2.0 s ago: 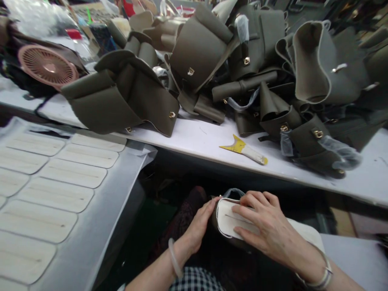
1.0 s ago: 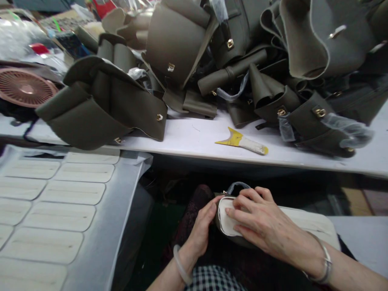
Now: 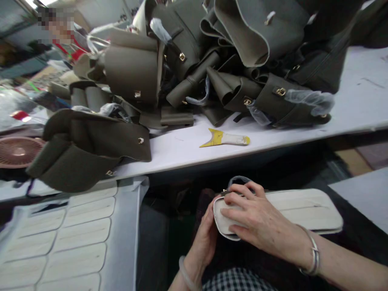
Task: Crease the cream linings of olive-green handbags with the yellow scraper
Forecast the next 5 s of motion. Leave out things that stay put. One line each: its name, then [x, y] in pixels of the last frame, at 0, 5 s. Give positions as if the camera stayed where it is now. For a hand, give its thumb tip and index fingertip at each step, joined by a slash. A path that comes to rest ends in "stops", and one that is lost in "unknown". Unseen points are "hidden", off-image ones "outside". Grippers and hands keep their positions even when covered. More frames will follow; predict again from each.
cream oblong base panel: [279, 213] [268, 215]
left hand: [211, 209]/[220, 198] [320, 230]/[340, 217]

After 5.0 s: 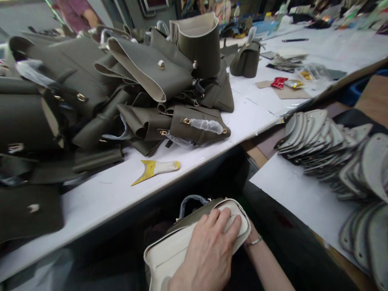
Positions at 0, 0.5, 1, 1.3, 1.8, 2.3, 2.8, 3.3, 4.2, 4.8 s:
cream oblong base panel: [193, 245] [191, 243] [190, 242] [188, 242] [195, 251] [194, 252] [193, 251] [194, 246] [195, 248] [204, 237]
olive-green handbag with wrapped handle: hidden hidden [190, 220] [188, 220] [184, 225] [188, 241] [189, 234] [189, 223] [197, 214] [192, 215]
left hand: [231, 240]/[242, 220] [233, 233]/[241, 230] [230, 233]/[242, 230] [225, 231]/[242, 227] [223, 220]/[233, 215] [231, 203]/[235, 206] [229, 202]/[234, 205] [230, 203]/[235, 206] [192, 219]/[203, 203] [143, 267]/[152, 240]

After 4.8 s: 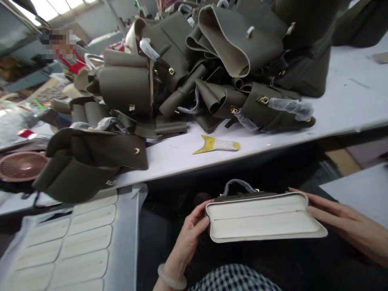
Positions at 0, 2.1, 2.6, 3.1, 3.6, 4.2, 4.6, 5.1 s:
cream oblong base panel: [264, 218] [255, 220] [262, 220] [263, 223] [264, 223] [266, 225] [265, 225] [263, 225]
olive-green handbag with wrapped handle: [252, 196] [239, 199] [260, 197] [244, 200] [238, 203] [233, 203] [234, 208] [235, 210]
left hand: [209, 216]/[212, 201] [290, 211]/[290, 199] [244, 203]/[250, 206] [224, 194]/[227, 194] [226, 201]/[220, 189] [224, 202]/[223, 189] [224, 196]/[224, 191] [223, 196]/[226, 195]
right hand: [305, 205]/[290, 190] [250, 178]/[252, 185] [243, 180]/[252, 192] [235, 188]/[239, 200] [235, 197]/[232, 199] [227, 204]/[219, 198] [219, 206]/[211, 202] [213, 208]/[209, 208]

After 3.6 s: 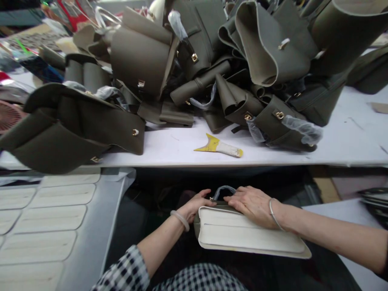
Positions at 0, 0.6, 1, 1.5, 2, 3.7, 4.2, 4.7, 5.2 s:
cream oblong base panel: [250, 233] [252, 235] [252, 235] [250, 235] [253, 236] [241, 230] [239, 230] [231, 223] [239, 231]
olive-green handbag with wrapped handle: [227, 209] [223, 207] [224, 213] [224, 215] [226, 216] [239, 211] [240, 208] [230, 206] [239, 213]
left hand: [215, 204]/[211, 191] [213, 205]/[214, 191] [214, 199]/[214, 194] [213, 199]/[216, 198] [214, 196]/[217, 200] [285, 246]/[280, 252] [282, 243]/[279, 250] [283, 243]/[279, 245] [279, 243]/[274, 248]
right hand: [228, 202]/[223, 204] [221, 208]/[211, 200] [212, 208]/[203, 203] [207, 209]/[200, 209] [205, 209]/[199, 207] unknown

